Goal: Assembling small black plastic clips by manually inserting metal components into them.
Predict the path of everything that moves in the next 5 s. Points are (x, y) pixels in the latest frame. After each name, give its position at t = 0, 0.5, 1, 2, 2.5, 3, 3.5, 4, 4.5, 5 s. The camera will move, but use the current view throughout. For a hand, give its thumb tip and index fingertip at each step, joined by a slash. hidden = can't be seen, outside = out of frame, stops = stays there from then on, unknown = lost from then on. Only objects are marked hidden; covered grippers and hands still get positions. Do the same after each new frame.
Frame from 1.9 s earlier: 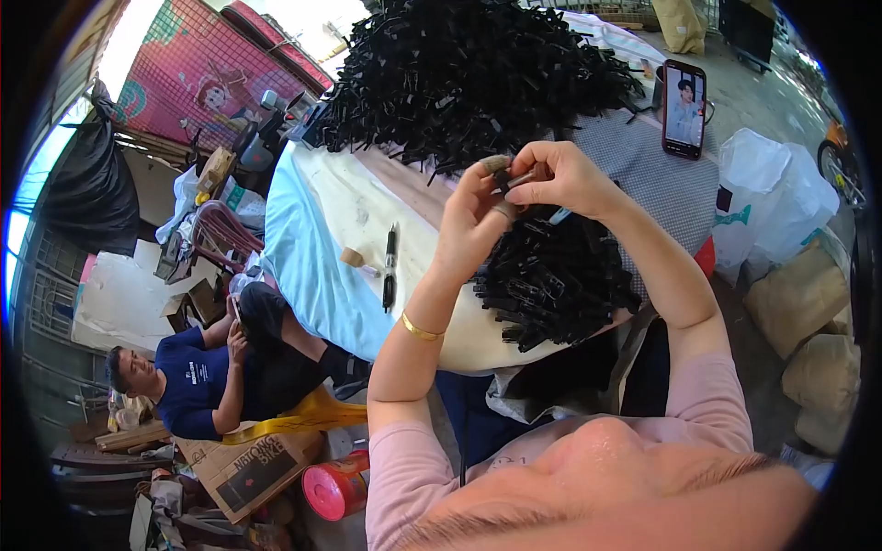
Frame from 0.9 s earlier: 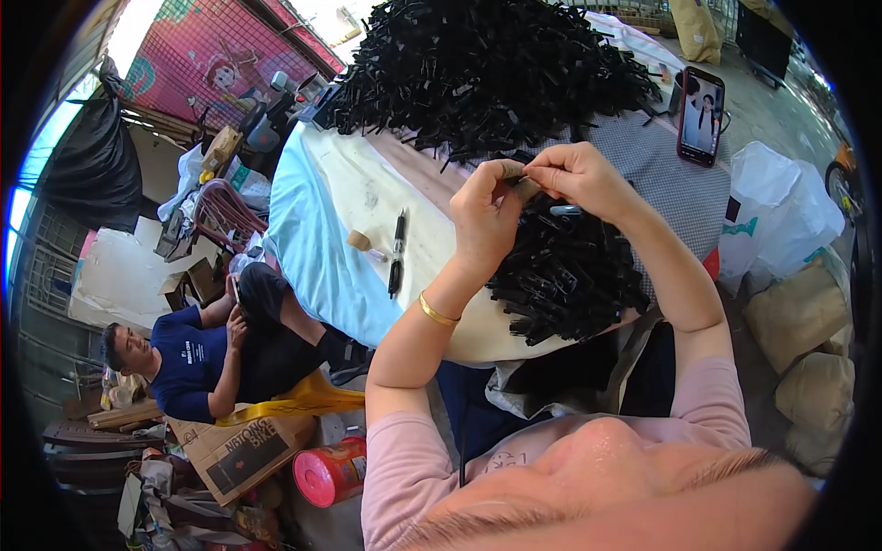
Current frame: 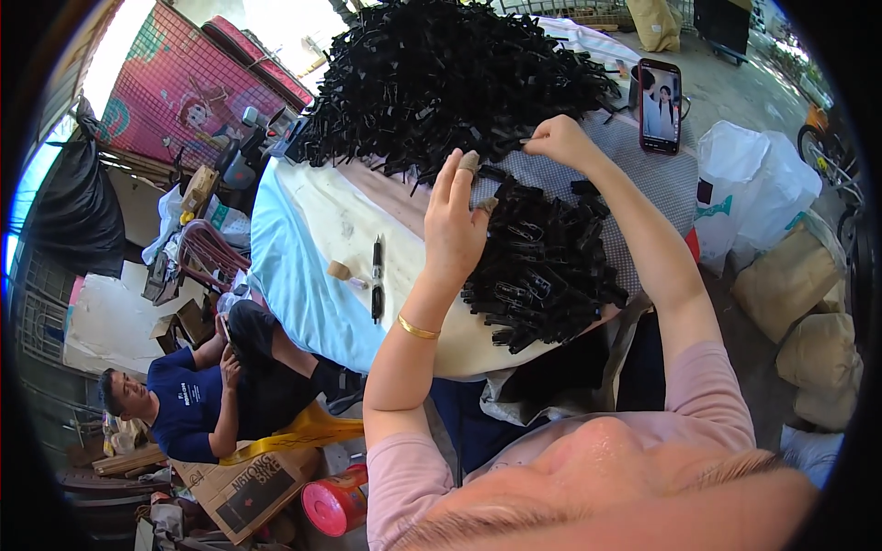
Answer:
small black clip with strap: (510, 147) (477, 191) (474, 188) (505, 180) (492, 189) (487, 184) hidden hidden hidden hidden
small black clip with strap: hidden hidden hidden hidden hidden hidden hidden (499, 180) (489, 199) (474, 190)
thin metal pin: (525, 141) (495, 187) hidden hidden hidden hidden (525, 159) (505, 171) hidden hidden
left hand: (475, 203)/(470, 157) (502, 204)/(461, 151) (488, 195)/(474, 171) (487, 209)/(473, 164) (490, 198)/(490, 193) (488, 200)/(479, 185) (517, 232)/(505, 199) (448, 177)/(443, 168) (485, 215)/(489, 185) (492, 197)/(475, 182)
right hand: (529, 150)/(533, 147) (491, 202)/(498, 203) (494, 185)/(487, 190) (508, 167)/(506, 161) (498, 181)/(489, 173) (497, 187)/(501, 192) (540, 168)/(524, 160) (514, 187)/(503, 172) (508, 187)/(487, 159) (493, 191)/(489, 197)

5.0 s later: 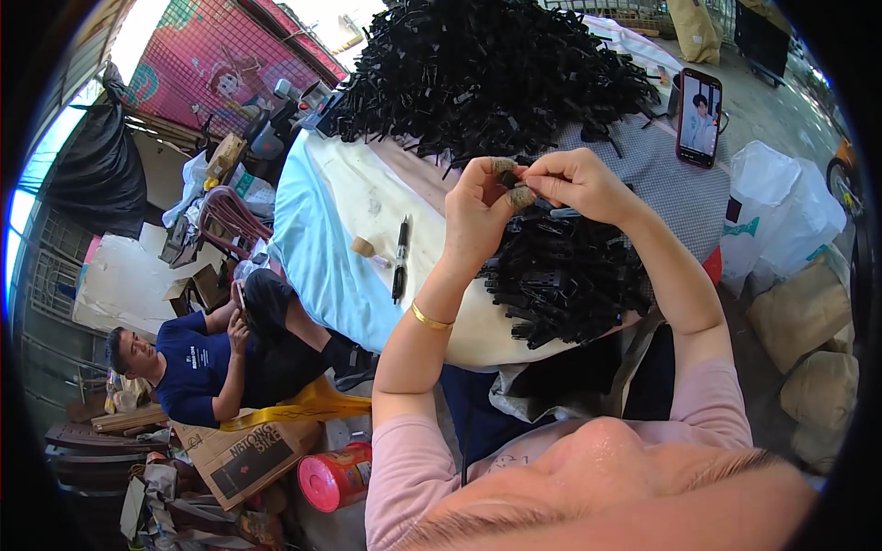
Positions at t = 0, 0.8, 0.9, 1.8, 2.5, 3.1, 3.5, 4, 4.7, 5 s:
small black clip with strap: (509, 179) (535, 180) (537, 176) (520, 176) hidden hidden hidden hidden hidden hidden
small black clip with strap: hidden hidden hidden hidden hidden (514, 166) (505, 168) (506, 179) (548, 166) (538, 189)
thin metal pin: hidden (554, 159) (554, 158) hidden hidden (532, 168) (513, 161) hidden hidden hidden
left hand: (526, 189)/(511, 171) (535, 217)/(514, 150) (532, 221)/(511, 149) (527, 189)/(518, 172) (555, 241)/(552, 204) (539, 199)/(510, 147) (515, 179)/(504, 156) (516, 185)/(506, 170) (529, 205)/(519, 163) (538, 210)/(531, 200)
right hand: (529, 182)/(523, 188) (536, 186)/(534, 173) (542, 180)/(539, 169) (534, 179)/(535, 184) (576, 172)/(555, 157) (523, 179)/(517, 171) (529, 165)/(518, 169) (525, 176)/(516, 181) (548, 158)/(543, 150) (537, 192)/(527, 183)

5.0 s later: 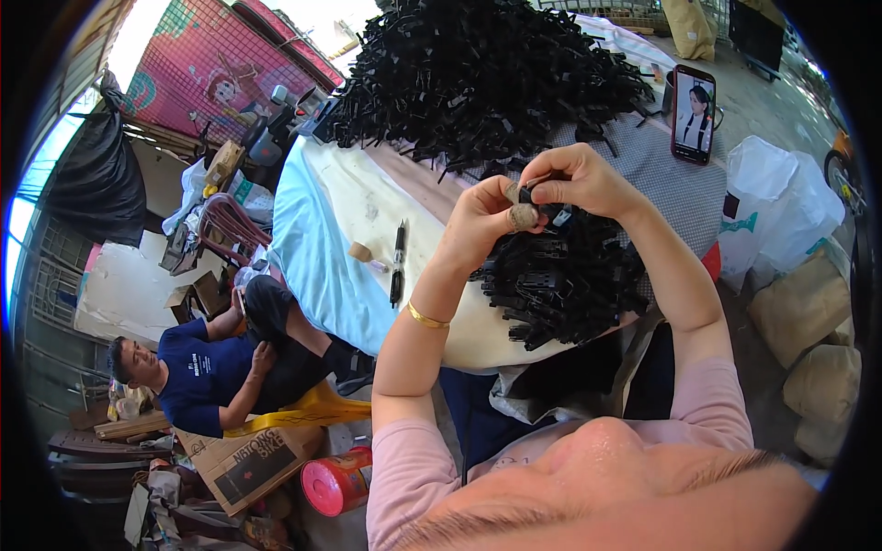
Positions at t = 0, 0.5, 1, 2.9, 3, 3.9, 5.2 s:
small black clip with strap: (531, 191) (511, 174) hidden hidden hidden hidden hidden
small black clip with strap: hidden hidden hidden (496, 178) (496, 181) (533, 187) (512, 180)
left hand: (531, 212)/(524, 203) (515, 188)/(501, 174) (538, 210)/(526, 189) (512, 186)/(501, 167) (512, 186)/(501, 169) (524, 207)/(522, 175) (510, 194)/(504, 180)
right hand: (529, 194)/(519, 186) (524, 180)/(523, 182) (561, 137)/(560, 125) (515, 179)/(508, 184) (515, 179)/(507, 185) (537, 171)/(528, 167) (525, 182)/(527, 182)

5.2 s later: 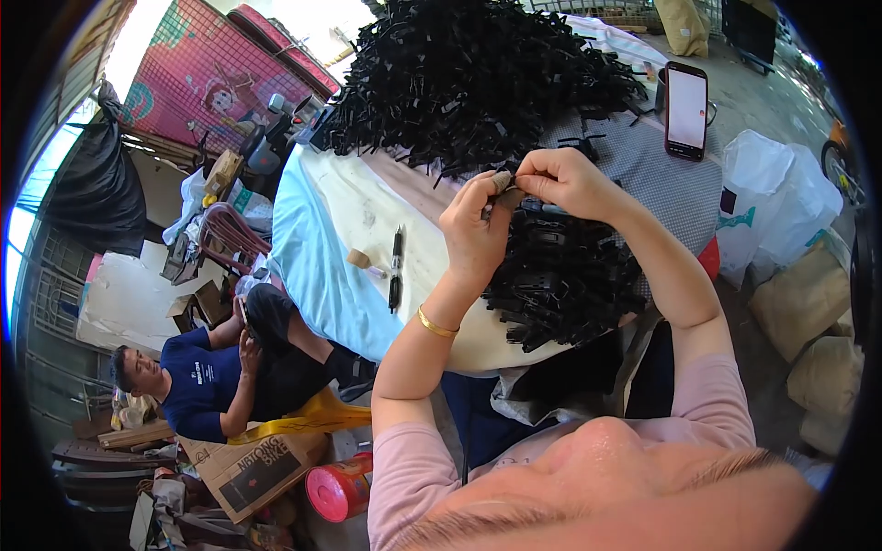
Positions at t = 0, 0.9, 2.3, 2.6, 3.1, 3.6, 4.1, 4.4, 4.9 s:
small black clip with strap: hidden (514, 162) (493, 183) (519, 175) (531, 196) (508, 175) (508, 184) hidden hidden
thin metal pin: hidden (530, 152) (513, 167) (528, 152) hidden hidden hidden (569, 129) (549, 143)
left hand: (505, 197)/(499, 183) (515, 198)/(490, 142) (510, 195)/(487, 162) (520, 200)/(489, 155) (519, 212)/(523, 195) (513, 190)/(502, 177) (509, 194)/(495, 187) (545, 221)/(532, 190) (528, 205)/(497, 155)
right hand: (520, 184)/(522, 184) (529, 161)/(533, 163) (512, 183)/(512, 171) (528, 165)/(525, 159) (539, 191)/(525, 182) (521, 180)/(520, 182) (515, 186)/(517, 195) (563, 144)/(562, 131) (547, 157)/(549, 146)

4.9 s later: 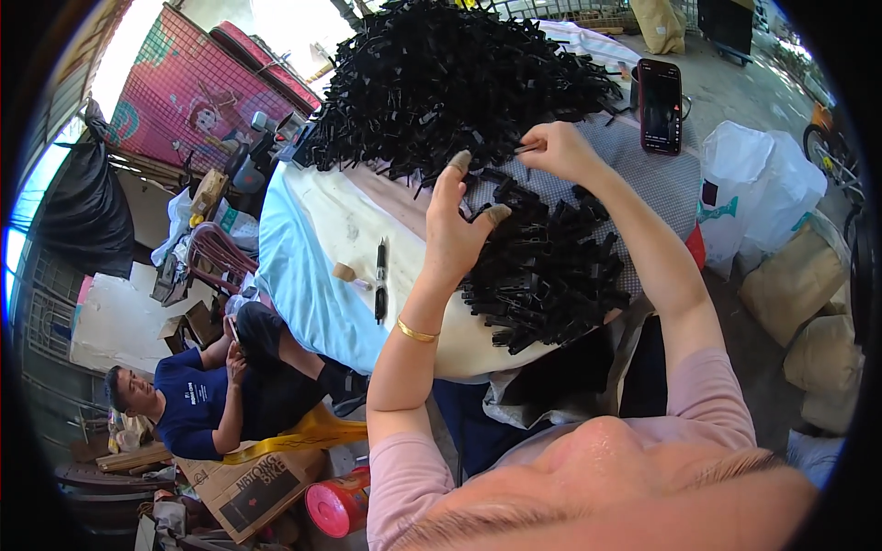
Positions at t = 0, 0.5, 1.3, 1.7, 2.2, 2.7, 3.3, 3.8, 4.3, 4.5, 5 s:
small black clip with strap: (504, 154) (458, 179) (473, 191) (480, 199) (506, 201) (483, 182) (483, 188) hidden hidden hidden hidden
small black clip with strap: hidden hidden hidden hidden hidden hidden hidden (567, 120) (481, 180) (479, 202) (476, 176)
thin metal pin: (525, 147) (485, 169) (499, 174) (505, 176) hidden hidden hidden hidden hidden hidden hidden
left hand: (506, 209)/(473, 162) (482, 193)/(454, 165) (485, 195)/(467, 177) (495, 205)/(469, 166) (505, 223)/(504, 206) (489, 197)/(478, 187) (485, 194)/(476, 182) (514, 208)/(517, 203) (459, 175)/(475, 165) (460, 191)/(479, 170) (487, 191)/(465, 170)
right hand: (524, 162)/(526, 150) (493, 166)/(478, 170) (488, 183)/(485, 185) (495, 192)/(499, 180) (508, 203)/(500, 193) (497, 183)/(498, 185) (499, 179)/(500, 182) (576, 121)/(576, 113) (497, 179)/(478, 162) (492, 200)/(470, 183) (492, 176)/(492, 179)

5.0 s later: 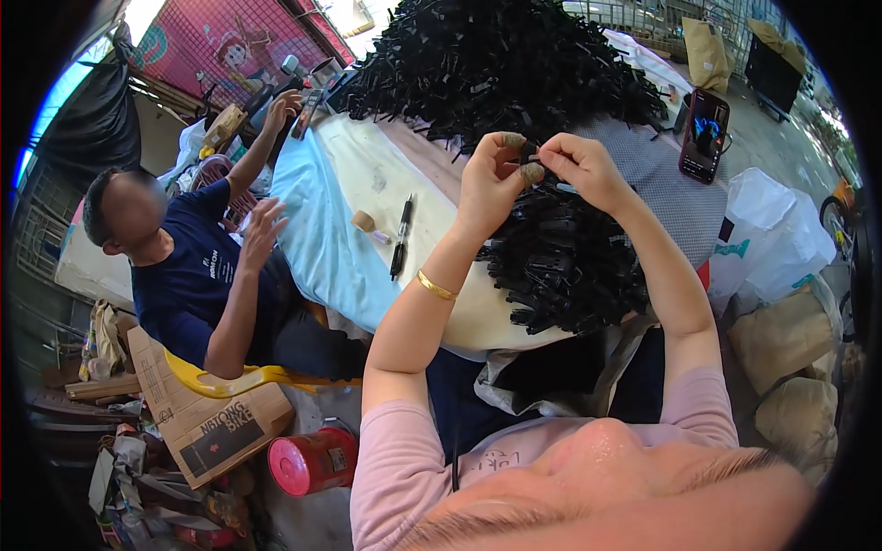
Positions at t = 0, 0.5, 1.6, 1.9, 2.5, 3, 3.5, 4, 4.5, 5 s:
small black clip with strap: hidden hidden hidden hidden hidden (517, 168) (515, 172) (515, 177) (534, 152) (532, 156)
thin metal pin: hidden hidden hidden hidden (567, 137) (534, 165) (528, 185) (525, 190) (549, 150) hidden
left hand: (536, 169)/(517, 145) (532, 167)/(524, 155) (539, 174)/(531, 149) (538, 172)/(528, 157) (508, 158)/(508, 148) (503, 176)/(502, 166) (513, 161)/(501, 130) (515, 157)/(515, 138) (534, 167)/(530, 145) (531, 169)/(524, 156)
right hand: (543, 157)/(541, 160) (538, 161)/(538, 174) (548, 156)/(538, 168) (540, 161)/(531, 171) (560, 143)/(563, 137) (535, 171)/(540, 163) (531, 190)/(532, 176) (532, 192)/(531, 183) (551, 150)/(549, 153) (544, 160)/(541, 170)

